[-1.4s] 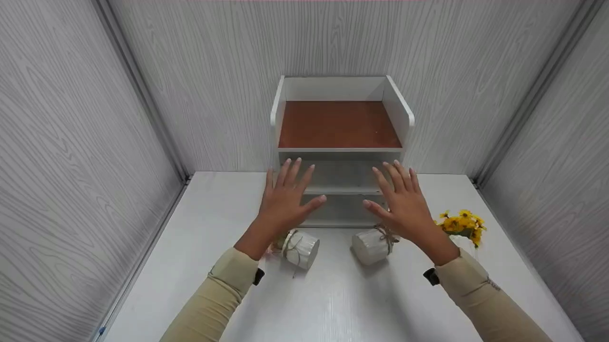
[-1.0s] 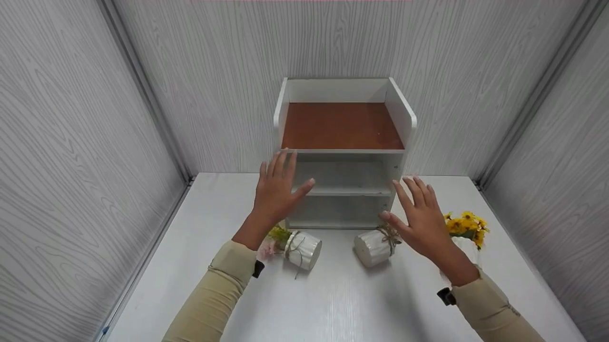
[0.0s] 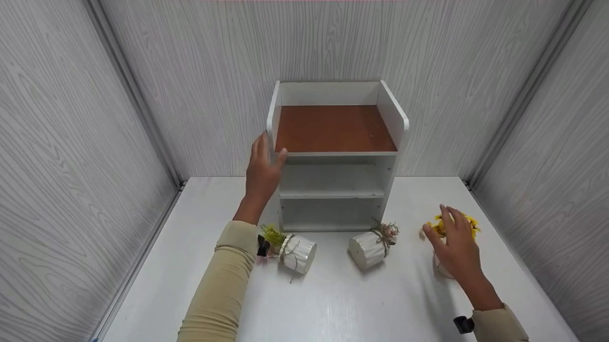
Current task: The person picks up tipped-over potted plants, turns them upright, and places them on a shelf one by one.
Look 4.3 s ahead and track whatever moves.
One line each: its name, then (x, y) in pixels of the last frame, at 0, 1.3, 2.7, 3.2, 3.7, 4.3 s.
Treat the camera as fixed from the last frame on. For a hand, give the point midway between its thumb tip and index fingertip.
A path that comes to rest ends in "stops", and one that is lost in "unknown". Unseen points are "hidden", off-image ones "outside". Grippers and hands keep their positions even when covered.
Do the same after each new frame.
white pot with yellow flowers: (455, 240) (455, 240) (456, 247) (454, 250) (453, 254) (451, 262)

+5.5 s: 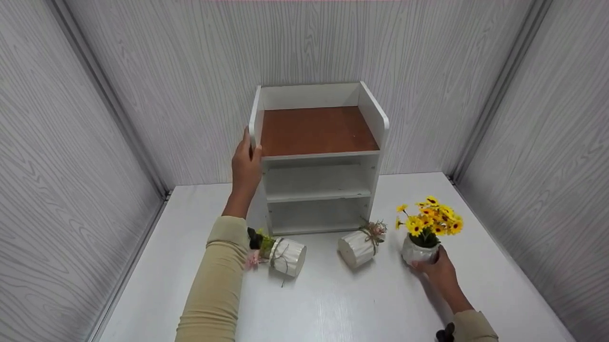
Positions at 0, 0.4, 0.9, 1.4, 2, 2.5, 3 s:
right hand: (420, 246) (417, 247) (418, 238) (417, 235) (414, 235) (414, 235) (419, 235)

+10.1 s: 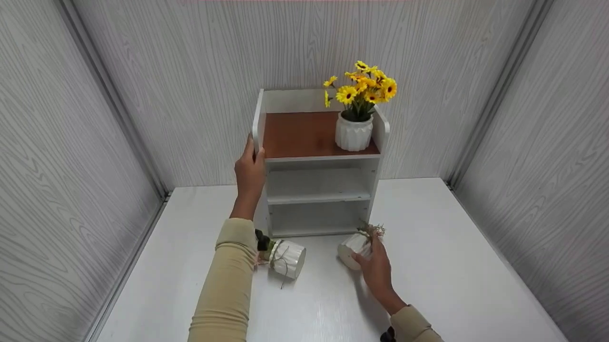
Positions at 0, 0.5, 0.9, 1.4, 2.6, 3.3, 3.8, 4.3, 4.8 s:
twine-tied white pot with pink flowers: (358, 248) (364, 247) (369, 248) (373, 249) (377, 248) (376, 252) (375, 257) (376, 259) (374, 263)
right hand: (359, 236) (366, 240) (376, 245) (373, 243) (375, 241) (374, 249) (374, 255) (375, 259) (374, 261)

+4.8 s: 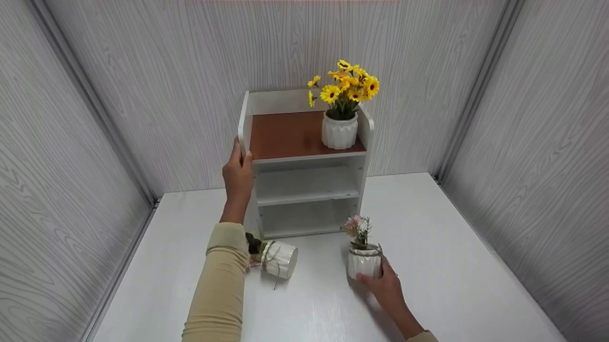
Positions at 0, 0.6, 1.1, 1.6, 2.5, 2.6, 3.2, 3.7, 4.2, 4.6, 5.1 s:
twine-tied white pot with pink flowers: (364, 258) (363, 261) (357, 257) (354, 258) (354, 258) (353, 259) (353, 258) (354, 258) (356, 255) (360, 240) (354, 213)
right hand: (365, 257) (363, 260) (359, 254) (356, 255) (356, 245) (355, 245) (352, 246) (352, 246) (356, 242) (358, 228) (352, 202)

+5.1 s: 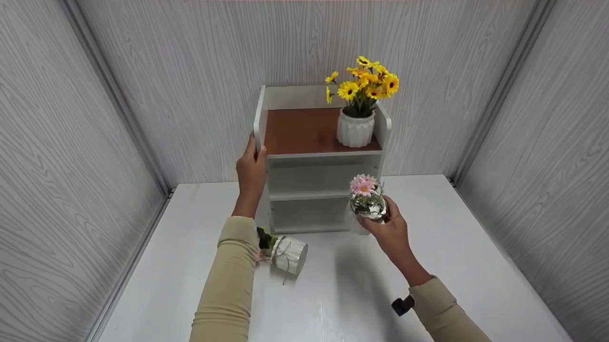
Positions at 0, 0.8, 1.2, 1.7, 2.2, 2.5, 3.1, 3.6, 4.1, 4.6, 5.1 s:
twine-tied white pot with pink flowers: (366, 213) (340, 158) (329, 148) (322, 140) (317, 134) (315, 130) (313, 126) stops
right hand: (365, 201) (339, 147) (325, 137) (317, 129) (315, 120) (312, 117) (308, 112) (309, 110) (311, 109) (312, 112) (320, 123)

